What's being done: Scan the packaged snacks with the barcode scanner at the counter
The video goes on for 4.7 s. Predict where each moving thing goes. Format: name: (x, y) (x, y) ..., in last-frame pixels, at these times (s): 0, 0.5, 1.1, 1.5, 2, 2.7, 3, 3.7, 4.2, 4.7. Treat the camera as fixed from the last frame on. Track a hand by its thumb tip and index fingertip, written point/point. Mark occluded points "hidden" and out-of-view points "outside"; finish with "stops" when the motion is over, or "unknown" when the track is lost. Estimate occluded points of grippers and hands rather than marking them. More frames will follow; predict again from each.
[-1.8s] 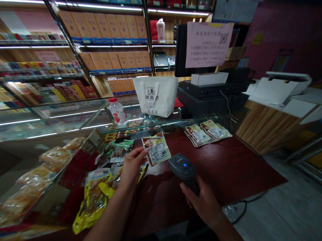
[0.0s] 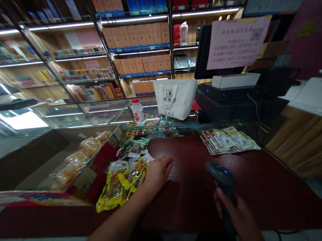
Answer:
dark gray handheld barcode scanner: (224, 183) (199, 177) (201, 174) (207, 167) (217, 163) (207, 176) (209, 177) (247, 188) outside (313, 219)
yellow-edged meat snack pouch: (139, 169) (138, 172) (141, 161) (173, 177) (191, 186) (178, 163) (180, 163) (230, 168) (254, 163) (270, 159)
left hand: (172, 162)/(172, 163) (140, 171)/(135, 165) (149, 168)/(144, 168) (176, 186)/(175, 178) (182, 193)/(176, 192) (174, 173)/(172, 172) (175, 173)/(174, 172) (222, 176)/(217, 174) unknown
right hand: (217, 188)/(214, 188) (193, 182)/(195, 183) (193, 180)/(195, 181) (196, 172)/(198, 171) (205, 170)/(207, 164) (205, 182)/(199, 190) (206, 183)/(201, 188) (245, 193)/(231, 199) outside/(286, 225) (310, 225)/(282, 210)

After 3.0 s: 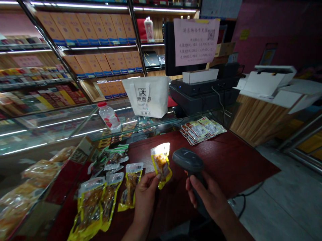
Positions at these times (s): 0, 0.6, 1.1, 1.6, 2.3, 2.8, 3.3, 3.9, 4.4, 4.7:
dark gray handheld barcode scanner: (192, 169) (222, 169) (274, 181) (265, 177) (239, 165) (200, 166) (178, 150) (179, 145) (174, 156) (176, 156)
yellow-edged meat snack pouch: (162, 165) (202, 158) (219, 147) (233, 139) (235, 145) stops
yellow-edged meat snack pouch: (131, 187) (131, 187) (131, 187) (131, 187) (133, 182) (152, 184) (156, 164) (163, 171) (149, 159) (150, 159)
left hand: (161, 175)/(159, 173) (203, 164)/(199, 164) unknown
right hand: (190, 175)/(186, 181) (221, 174)/(212, 183) (274, 186)/(251, 188) (264, 182)/(247, 177) (233, 167)/(229, 164) (197, 174)/(196, 177) (173, 154)/(174, 154) (170, 155)/(175, 152) (171, 164)/(174, 168) (172, 166)/(174, 166)

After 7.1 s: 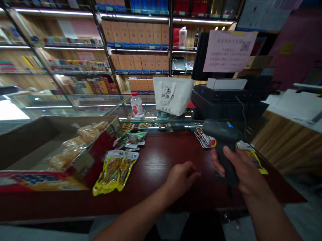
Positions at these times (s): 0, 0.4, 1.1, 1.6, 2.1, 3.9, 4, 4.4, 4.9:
dark gray handheld barcode scanner: (224, 142) (182, 141) (187, 140) (182, 142) (182, 142) (267, 156) (266, 157) (245, 160) (209, 158)
yellow-edged meat snack pouch: (111, 171) (112, 167) (157, 143) (157, 142) (158, 142) hidden (221, 155) (222, 158) (222, 158)
left hand: (198, 174)/(195, 174) (116, 171)/(109, 162) (162, 144)/(156, 141) (159, 146)/(154, 147) (159, 146)/(156, 148) unknown
right hand: (222, 148)/(216, 152) (179, 146)/(178, 146) (185, 143)/(183, 143) (180, 147)/(181, 152) (180, 147)/(179, 147) (262, 159)/(252, 156) (260, 159)/(249, 157) (237, 162)/(232, 163) (202, 162)/(202, 162)

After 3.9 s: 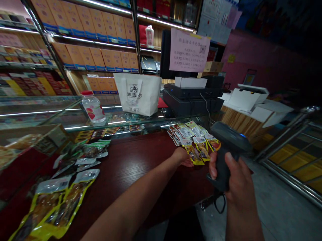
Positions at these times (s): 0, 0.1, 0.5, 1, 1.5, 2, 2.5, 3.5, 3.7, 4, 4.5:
dark gray handheld barcode scanner: (227, 149) (226, 149) (211, 156) (180, 160) (159, 144) (150, 148) (155, 146) (160, 144) (157, 148) stops
yellow-edged meat snack pouch: (74, 199) (74, 199) (74, 199) (81, 200) (132, 163) (144, 164) (148, 164) (128, 153) (133, 154) (144, 159) (144, 159)
right hand: (224, 152)/(216, 150) (222, 152)/(214, 151) (204, 159)/(202, 161) (173, 167)/(174, 166) (153, 148)/(155, 151) (142, 161)/(148, 155) (149, 156)/(147, 154) (157, 145)/(155, 149) (148, 155)/(153, 153) (148, 160)/(154, 155) (148, 160)/(154, 153)

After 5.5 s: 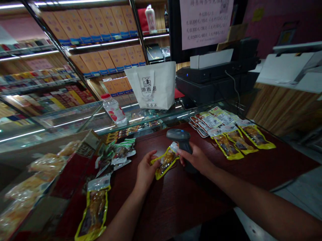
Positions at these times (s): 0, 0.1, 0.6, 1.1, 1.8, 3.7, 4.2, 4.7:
yellow-edged meat snack pouch: (166, 161) (166, 163) (168, 164) (165, 160) (153, 148) (226, 144) stops
yellow-edged meat snack pouch: (96, 207) (96, 207) (96, 207) (96, 207) (96, 207) (96, 207) (100, 206) (124, 202)
left hand: (161, 160)/(157, 152) (162, 160)/(159, 153) (167, 163)/(166, 164) (164, 159)/(161, 161) (152, 153)/(151, 154) (138, 185)/(134, 179) (104, 221)/(90, 207) (125, 211)/(111, 193)
right hand: (177, 150)/(177, 149) (174, 153)/(175, 152) (172, 154)/(173, 152) (175, 154)/(176, 150) (182, 146)/(179, 149) unknown

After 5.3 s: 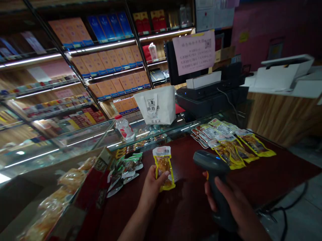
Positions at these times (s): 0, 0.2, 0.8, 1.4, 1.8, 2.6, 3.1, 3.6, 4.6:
dark gray handheld barcode scanner: (214, 174) (207, 174) (197, 175) (198, 176) (228, 167) outside outside (222, 174) (215, 180)
yellow-edged meat snack pouch: (164, 168) (164, 169) (166, 166) (165, 164) (167, 165) (226, 153) stops
left hand: (169, 172)/(163, 170) (168, 171)/(163, 170) (169, 172)/(163, 171) (168, 171)/(164, 170) (174, 172)/(168, 169) (237, 140)/(235, 137) (231, 145)/(233, 144) (120, 184)/(122, 178) (127, 188)/(131, 181)
right hand: (214, 177)/(205, 175) (208, 175)/(200, 178) (197, 179)/(193, 192) (199, 181)/(196, 192) (230, 171)/(220, 180) outside/(321, 170) outside/(315, 173) (227, 178)/(215, 178) (216, 184)/(207, 182)

